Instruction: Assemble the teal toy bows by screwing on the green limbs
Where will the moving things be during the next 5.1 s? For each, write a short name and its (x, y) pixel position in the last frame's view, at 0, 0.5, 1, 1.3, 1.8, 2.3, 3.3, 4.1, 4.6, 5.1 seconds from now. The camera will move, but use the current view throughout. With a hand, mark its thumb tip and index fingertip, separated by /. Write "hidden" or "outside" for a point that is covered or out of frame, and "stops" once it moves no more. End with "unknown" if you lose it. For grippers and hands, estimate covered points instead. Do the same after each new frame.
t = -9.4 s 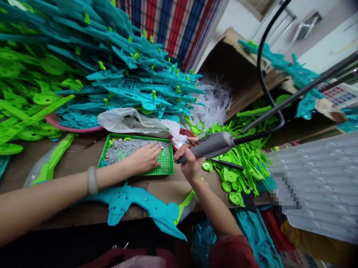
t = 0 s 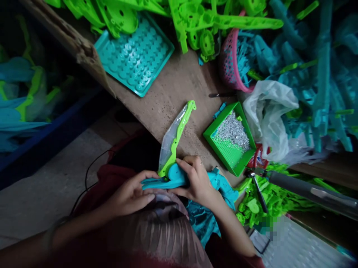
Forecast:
teal toy bow with green limbs: (211, 181) (216, 186) (216, 192) (222, 188) (231, 182) (224, 178) (225, 177) (217, 171) (235, 178) (227, 177)
gray electric screwdriver: (310, 192) (310, 192) (310, 192) (310, 192) (310, 192) (310, 192) (325, 163) outside (271, 230) (328, 170)
left hand: (154, 192)/(160, 178) (164, 181)/(166, 174) (172, 187)/(169, 177) (176, 182)/(174, 171) (187, 175)/(175, 165) (177, 164)/(172, 164) (174, 168)/(168, 167) (174, 168)/(172, 169) (179, 170)/(175, 166) (175, 167)/(170, 170)
right hand: (170, 189)/(176, 158) (168, 193)/(176, 161) (173, 167)/(161, 152) (177, 177)/(171, 164) (227, 147)/(245, 129) (222, 134)/(236, 112) (293, 144)/(301, 137) (311, 173)/(328, 165) (217, 175)/(213, 167) (297, 153)/(302, 149)

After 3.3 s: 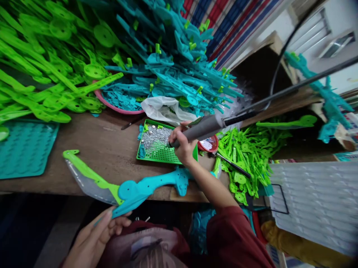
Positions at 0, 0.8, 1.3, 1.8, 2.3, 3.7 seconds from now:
teal toy bow with green limbs: (181, 179) (172, 180) (179, 178) (182, 179) stops
gray electric screwdriver: (200, 130) (208, 146) (163, 212) (198, 134) (199, 133) (200, 135)
left hand: (112, 211)/(120, 212) (117, 211)/(127, 210) (117, 211)/(121, 207) (117, 209)/(126, 212) stops
right hand: (178, 131)/(185, 122) (171, 150)/(179, 138) (112, 200)/(118, 192) (183, 135)/(190, 129) (180, 132)/(185, 129) (179, 134)/(185, 127)

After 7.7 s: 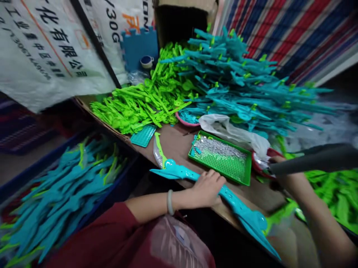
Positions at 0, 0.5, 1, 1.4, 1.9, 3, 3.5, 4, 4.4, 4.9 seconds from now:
teal toy bow with green limbs: (210, 186) (206, 183) (207, 181) (203, 182) (207, 185) (205, 186) (203, 188) (203, 188) (193, 180) (200, 186)
small hammer with black handle: (319, 210) (319, 210) (319, 210) (319, 210) (299, 196) (279, 245) outside (255, 201) (181, 167) (162, 134)
left hand: (222, 196)/(223, 185) (215, 188)/(218, 182) (214, 188)/(219, 183) (214, 188)/(219, 185) (236, 214)/(249, 213) (246, 224)/(255, 222) unknown
right hand: (270, 159)/(270, 165) (279, 171)/(277, 173) (250, 205)/(242, 200) (234, 205)/(233, 206) (297, 195)/(289, 185) (288, 267)/(286, 239) outside (244, 222)/(238, 198) (174, 173)/(166, 162) (160, 141)/(155, 133)

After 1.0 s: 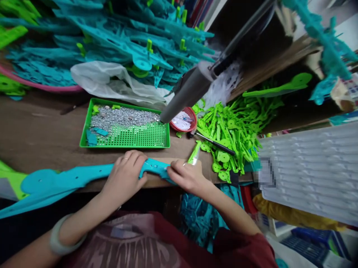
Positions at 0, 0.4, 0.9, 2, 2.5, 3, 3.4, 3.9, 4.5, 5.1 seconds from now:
teal toy bow with green limbs: (131, 167) (129, 169) (132, 171) (133, 172) (130, 176) (130, 176) (115, 172) (126, 176) (138, 171) (132, 167)
small hammer with black handle: (213, 143) (213, 143) (207, 140) (197, 180) (227, 186) (176, 167) (85, 168) (3, 123) (67, 108) (71, 108)
left hand: (142, 170)/(147, 161) (142, 170)/(147, 163) (166, 184)/(175, 175) (175, 185)/(181, 179) unknown
right hand: (174, 170)/(169, 169) (162, 177)/(163, 176) (205, 142)/(200, 136) (200, 198)/(199, 181) (218, 204)/(223, 185) (162, 202)/(148, 188) (51, 196)/(20, 184) outside (29, 115)/(45, 98) (204, 159)/(200, 150)

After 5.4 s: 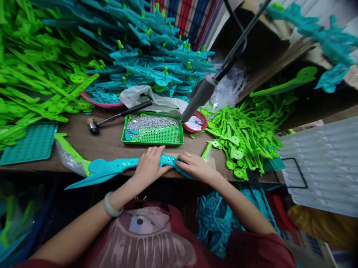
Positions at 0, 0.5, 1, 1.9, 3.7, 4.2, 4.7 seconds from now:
teal toy bow with green limbs: (152, 162) (158, 161) (152, 161) (153, 162) (179, 162) (160, 146) (127, 175)
left hand: (169, 164)/(164, 147) (170, 165)/(165, 148) (171, 165)/(165, 148) (170, 166)/(165, 149) (109, 188)/(122, 162) unknown
right hand: (181, 167)/(177, 165) (184, 164)/(177, 163) (182, 165)/(178, 164) (178, 167)/(176, 165) (237, 185)/(230, 182) (282, 178)/(263, 164) (259, 200)/(242, 191)

